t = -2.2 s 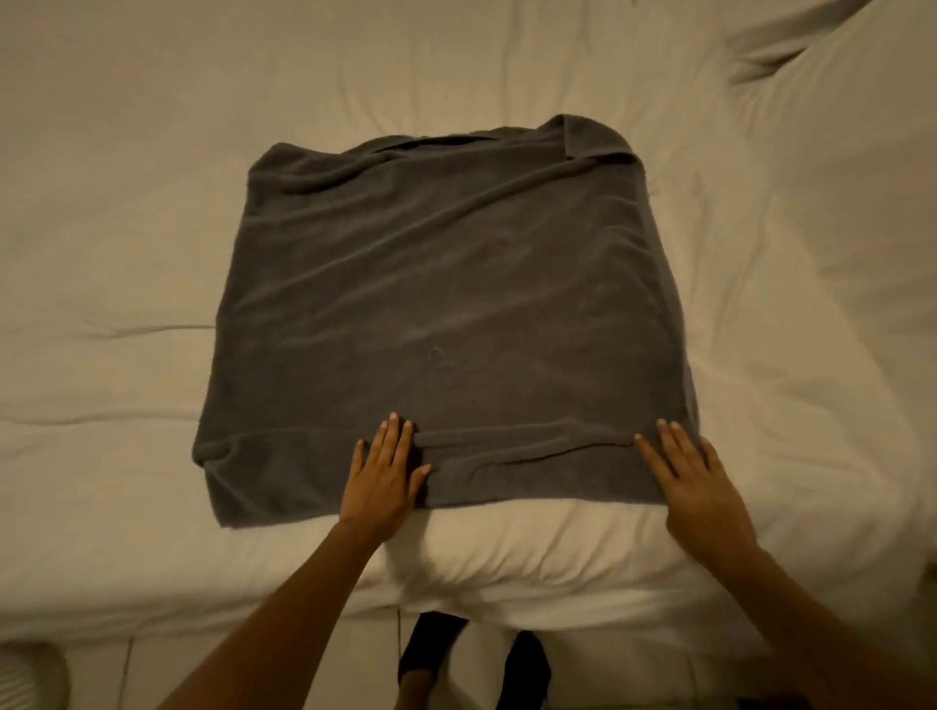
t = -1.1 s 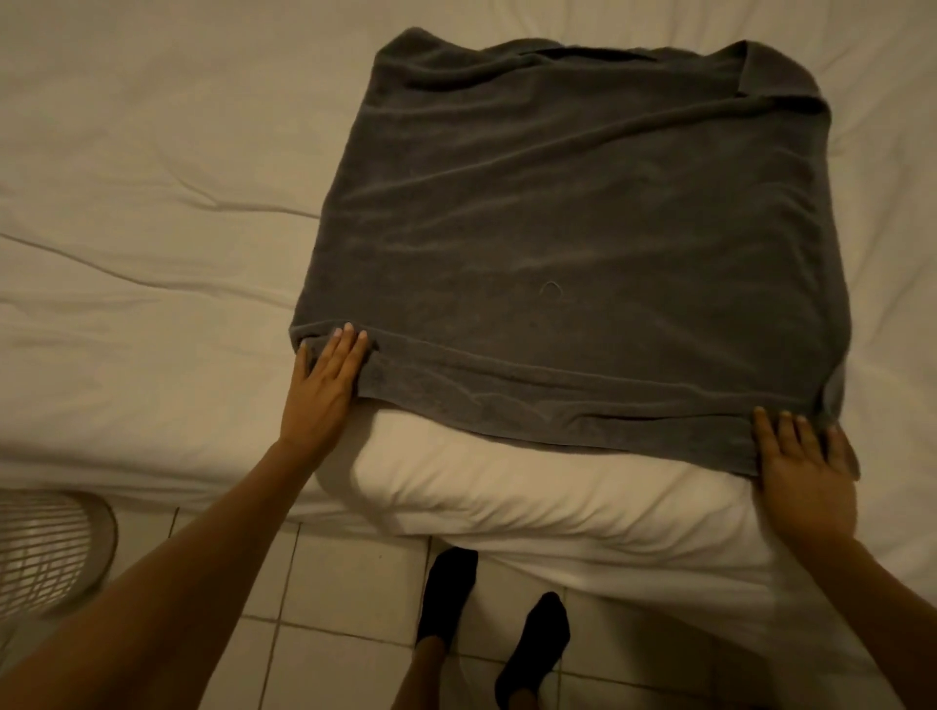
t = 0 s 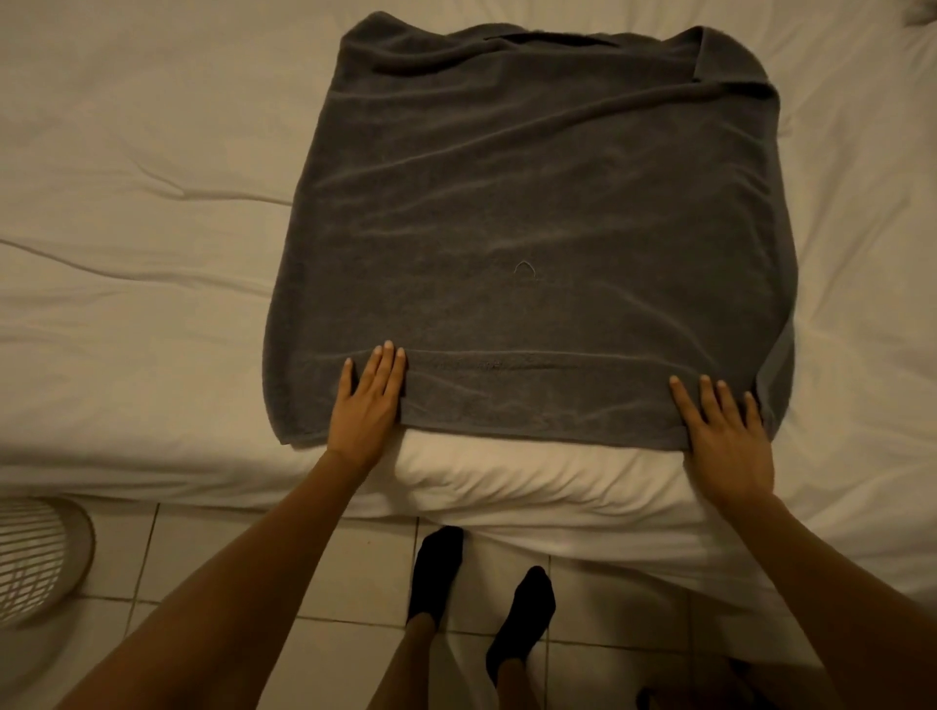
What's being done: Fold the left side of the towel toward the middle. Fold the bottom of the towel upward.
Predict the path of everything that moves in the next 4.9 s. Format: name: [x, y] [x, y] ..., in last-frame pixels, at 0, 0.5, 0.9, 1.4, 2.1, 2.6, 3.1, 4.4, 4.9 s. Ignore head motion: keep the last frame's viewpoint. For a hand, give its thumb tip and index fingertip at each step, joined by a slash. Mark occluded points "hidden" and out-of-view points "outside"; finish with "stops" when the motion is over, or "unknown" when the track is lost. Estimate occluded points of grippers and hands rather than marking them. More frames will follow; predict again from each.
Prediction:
gray towel: [539, 234] [550, 214] [558, 153] outside hidden [408, 178] [418, 207] [405, 216] [407, 296]
left hand: [393, 407]/[392, 355] [362, 362]/[361, 315] [348, 274]/[340, 210] outside unknown
right hand: [694, 439]/[682, 386] [757, 406]/[731, 374] [740, 306]/[744, 235] outside unknown

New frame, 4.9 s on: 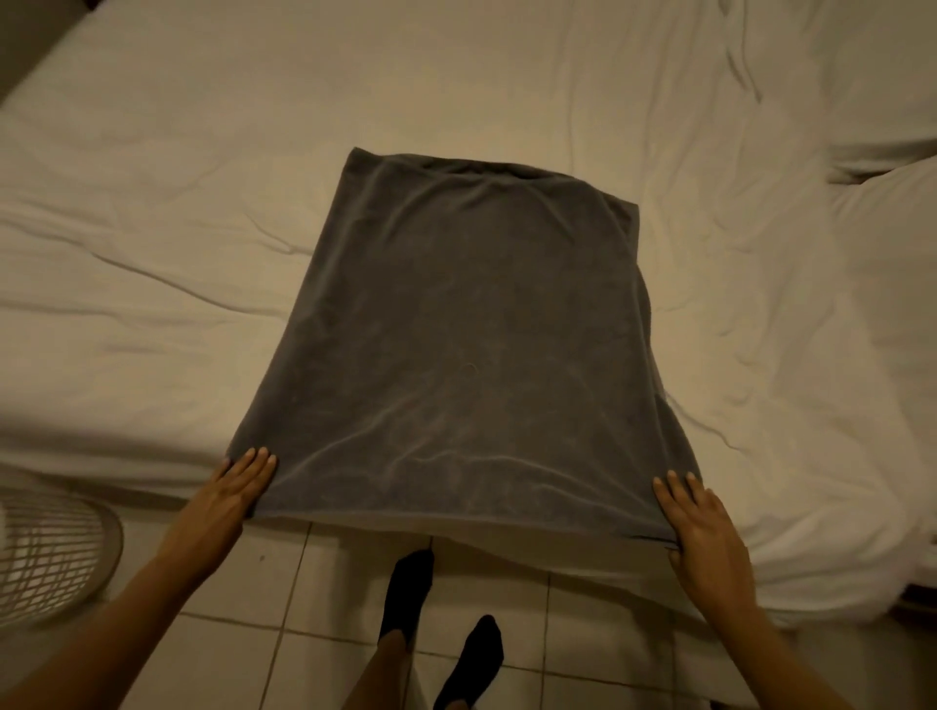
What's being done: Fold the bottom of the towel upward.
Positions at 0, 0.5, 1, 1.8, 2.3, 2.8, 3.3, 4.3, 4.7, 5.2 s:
gray towel: [476, 344] [483, 311] [480, 275] [505, 245] [499, 235] [499, 241] [499, 241] [489, 273] [469, 338] [477, 349]
left hand: [194, 546]/[254, 471] [296, 398]/[295, 336] [327, 264]/[326, 229] [363, 144]/[359, 121] [413, 169]/[397, 138] [456, 208]/[447, 185] [447, 259]/[434, 237] [353, 323]/[360, 292] [310, 427]/[323, 381] [307, 399]/[320, 354]
right hand: [680, 574]/[659, 491] [686, 470]/[674, 409] [648, 333]/[663, 296] [642, 207]/[652, 173] [598, 202]/[613, 164] [570, 218]/[581, 198] [559, 276]/[570, 262] [590, 351]/[587, 316] [585, 436]/[578, 409] [528, 450]/[536, 408]

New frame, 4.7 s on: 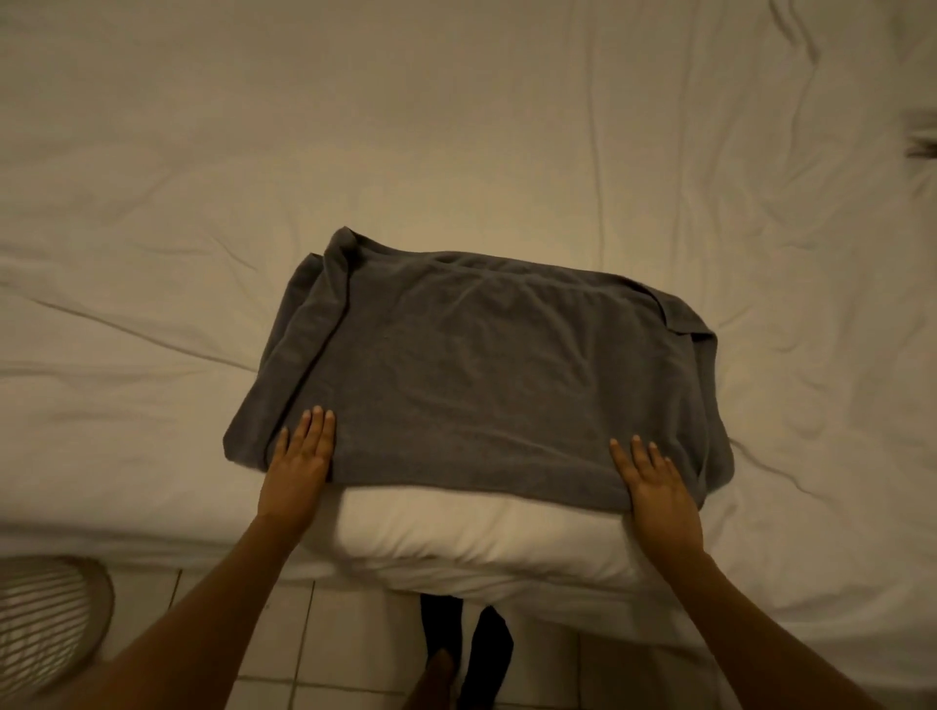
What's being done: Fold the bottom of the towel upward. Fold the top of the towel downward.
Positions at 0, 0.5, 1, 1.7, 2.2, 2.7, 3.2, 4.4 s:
gray towel: [486, 375] [497, 389] [497, 389] [479, 385] [456, 381] [443, 387] [457, 387] [481, 377]
left hand: [304, 497]/[316, 438] [297, 472]/[309, 415] [242, 338]/[266, 298] [308, 297]/[354, 287] [274, 262]/[293, 256] [234, 285]/[271, 257] [286, 322]/[317, 284] [355, 267]/[385, 237]
right hand: [633, 494]/[620, 457] [571, 527]/[572, 462] [311, 467]/[349, 445] [241, 473]/[273, 459] [250, 462]/[254, 468] [220, 472]/[239, 474] [223, 474]/[291, 435] [336, 463]/[388, 431]

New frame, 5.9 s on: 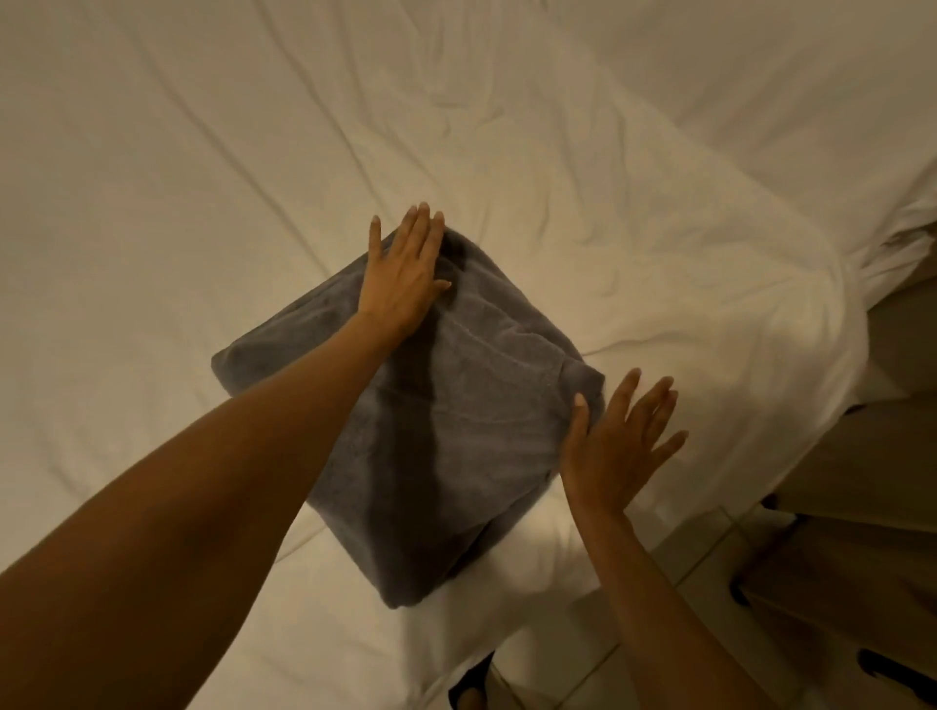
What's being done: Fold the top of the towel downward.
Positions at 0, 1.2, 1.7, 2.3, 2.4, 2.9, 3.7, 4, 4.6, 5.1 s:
left hand: [452, 275]/[434, 212] [449, 235]/[440, 214] [459, 317]/[453, 278] [445, 347]/[431, 299] [435, 366]/[416, 317] [444, 518]/[409, 467] [369, 598]/[363, 541] [430, 604]/[381, 547] [414, 572]/[378, 517] [393, 541]/[353, 501]
right hand: [581, 396]/[634, 374] [595, 359]/[606, 367] [507, 389]/[545, 363] [500, 392]/[537, 361] [499, 401]/[532, 367] [559, 480]/[542, 419] [563, 479]/[511, 428] [560, 494]/[509, 432] [524, 483]/[501, 411] [536, 456]/[511, 395]

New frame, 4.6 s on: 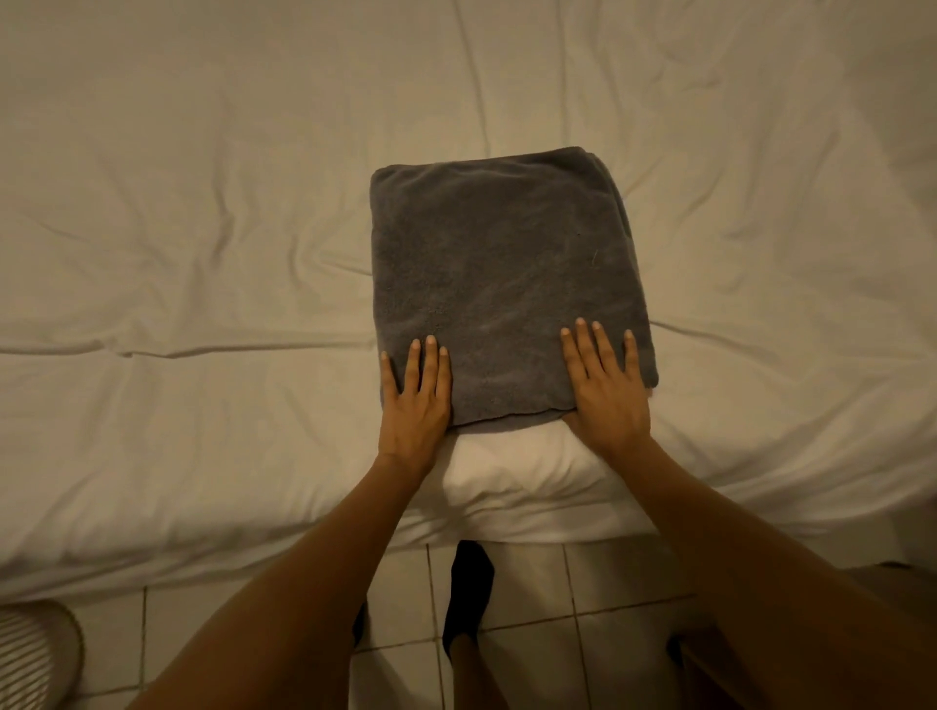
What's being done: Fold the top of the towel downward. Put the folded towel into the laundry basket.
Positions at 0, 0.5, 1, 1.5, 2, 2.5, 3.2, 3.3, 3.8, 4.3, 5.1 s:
gray towel: [508, 285] [511, 277] [492, 233] [223, 169] outside outside outside outside outside outside outside
left hand: [432, 421]/[429, 361] [433, 381]/[421, 331] [377, 295]/[341, 212] outside unknown
right hand: [558, 407]/[575, 333] [584, 385]/[593, 320] [618, 309]/[628, 198] [425, 178]/outside outside outside outside outside outside outside outside

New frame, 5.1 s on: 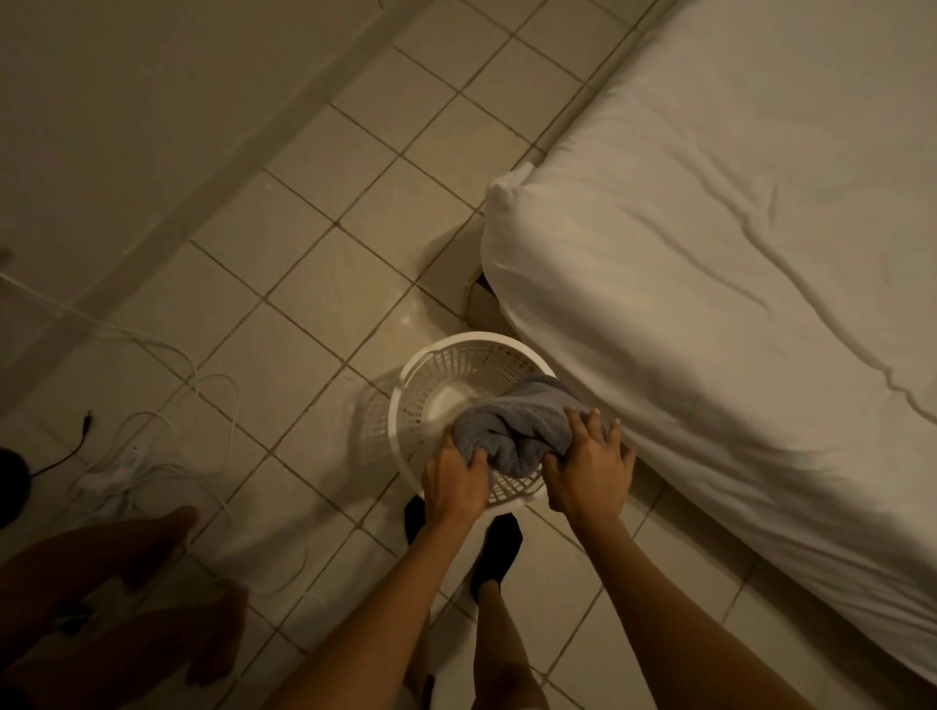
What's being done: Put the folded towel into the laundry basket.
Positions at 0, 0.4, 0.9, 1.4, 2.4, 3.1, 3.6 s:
gray towel: [520, 423] [480, 408] [483, 418] [469, 421] stops
left hand: [474, 444]/[466, 434] [457, 430]/[436, 405] [466, 409]/[459, 400] [444, 426]/[445, 424] [467, 434]/[461, 424] [466, 444]/[460, 427] [468, 443]/[460, 423]
right hand: [540, 446]/[574, 401] [495, 447]/[516, 400] [503, 434]/[515, 399] [481, 450]/[476, 413] [491, 442]/[499, 435] stops

